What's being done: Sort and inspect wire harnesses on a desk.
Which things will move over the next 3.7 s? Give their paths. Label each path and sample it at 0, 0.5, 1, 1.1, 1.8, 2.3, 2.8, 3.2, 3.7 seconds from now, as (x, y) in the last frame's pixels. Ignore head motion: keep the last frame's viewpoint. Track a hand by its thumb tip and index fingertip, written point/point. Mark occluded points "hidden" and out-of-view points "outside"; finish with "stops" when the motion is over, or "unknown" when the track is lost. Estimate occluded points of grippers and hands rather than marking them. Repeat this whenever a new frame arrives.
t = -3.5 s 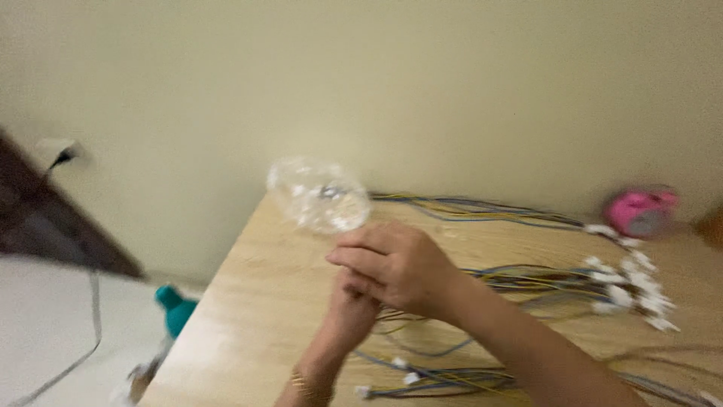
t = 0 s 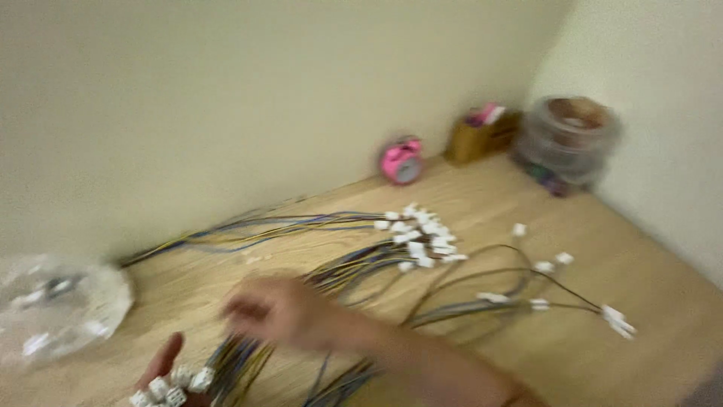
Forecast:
large bundle of wire harnesses with white connectors: hidden hidden (287, 311) (286, 304) (298, 307) (299, 305) (304, 305) (313, 299) (308, 310)
right hand: (234, 326)/(230, 313) (237, 372)/(233, 357) (302, 361)/(278, 364) (282, 357)/(254, 347) outside (242, 341)/(186, 348) outside/(179, 383) (190, 406)/(189, 381) outside

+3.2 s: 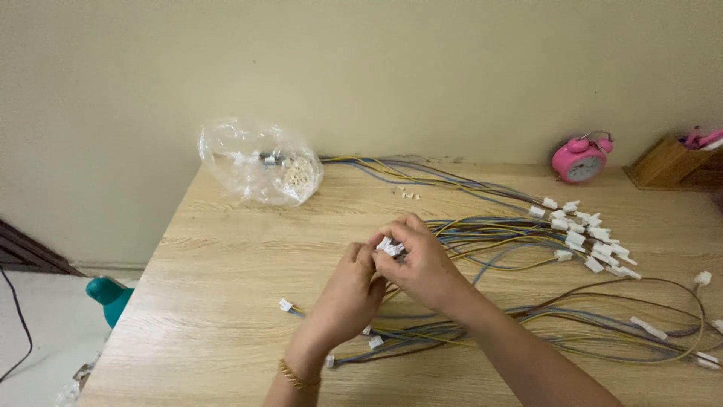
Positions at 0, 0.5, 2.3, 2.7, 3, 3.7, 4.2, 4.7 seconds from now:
large bundle of wire harnesses with white connectors: (469, 232) (470, 235) hidden outside outside outside outside hidden
left hand: (377, 270)/(380, 242) (365, 299)/(349, 230) unknown
right hand: (376, 256)/(376, 240) (382, 267)/(374, 239) outside outside outside outside outside outside/(454, 402)

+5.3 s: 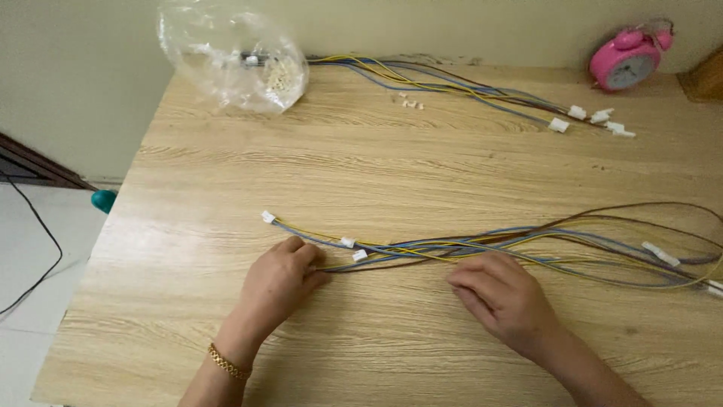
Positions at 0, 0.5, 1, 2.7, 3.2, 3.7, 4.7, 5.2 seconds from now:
blue and yellow wire harness: hidden (430, 225) (440, 220) (443, 190) (432, 186) (489, 205) (513, 157) (503, 162)
left hand: (326, 275)/(320, 260) (332, 240)/(320, 237) (361, 225)/(362, 212) unknown
right hand: (455, 293)/(454, 278) (445, 230)/(447, 222) (456, 224)/(457, 219) outside (699, 204)/(695, 200) outside (414, 109)/(422, 101) (411, 117)/(413, 115)

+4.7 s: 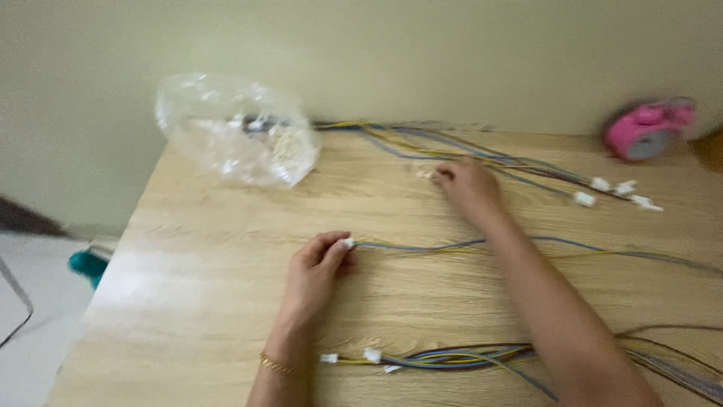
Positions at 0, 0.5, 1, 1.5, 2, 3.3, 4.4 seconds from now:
blue and yellow wire harness: (554, 245) (545, 253) (549, 262) (536, 262) (523, 266) (530, 270) (527, 258)
left hand: (344, 244)/(350, 237) (340, 243)/(347, 234) (334, 238)/(346, 238) (324, 231)/(339, 245) (316, 231)/(330, 241) (313, 233)/(330, 234) (329, 242)/(333, 236)
right hand: (433, 179)/(439, 169) (435, 195)/(437, 192) (396, 246)/(390, 240) (359, 289)/(355, 274) (350, 304)/(350, 286) (354, 302)/(354, 293) (388, 260)/(389, 254)

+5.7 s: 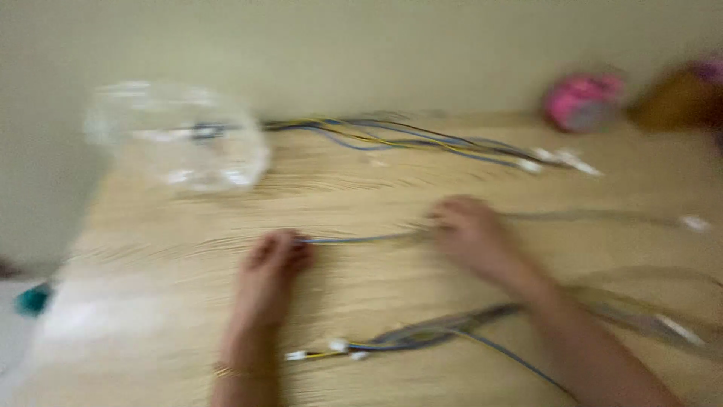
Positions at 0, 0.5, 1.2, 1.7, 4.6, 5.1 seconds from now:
blue and yellow wire harness: (497, 217) (488, 226) (458, 228) (446, 231) (492, 215) (496, 183)
left hand: (287, 235)/(295, 238) (274, 231)/(279, 233) (247, 226)/(253, 229) (224, 232)/(237, 231) (258, 232)/(266, 223) (277, 180)/(283, 180)
right hand: (442, 233)/(436, 216) (434, 277)/(438, 234) (493, 229)/(492, 225) (676, 229)/(671, 217) unknown

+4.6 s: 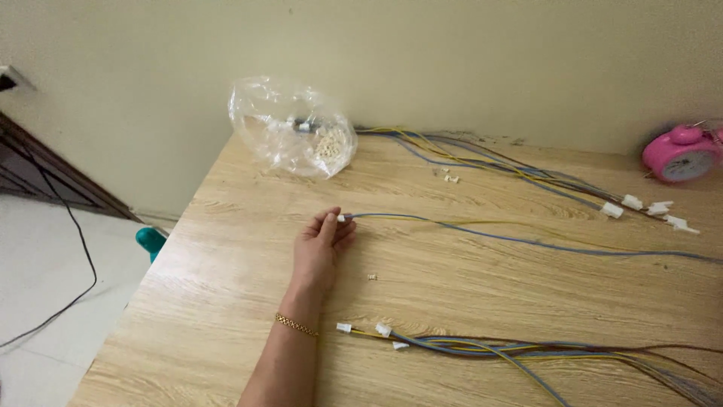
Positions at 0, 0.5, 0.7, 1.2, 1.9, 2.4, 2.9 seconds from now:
blue and yellow wire harness: (554, 241) (564, 215) (566, 178) (553, 159) (550, 170) stops
blue, yellow and brown wire harness: hidden hidden hidden hidden (590, 355) (615, 378) (641, 391)
blue and yellow wire harness: (542, 384) (542, 384) (542, 384) (542, 384) (542, 384) outside outside
left hand: (331, 214)/(339, 208) (354, 174)/(359, 176) (361, 145)/(365, 147) (370, 140)/(367, 137) (383, 331)/(385, 304) (400, 324)/(407, 318) (393, 294)/(400, 288)

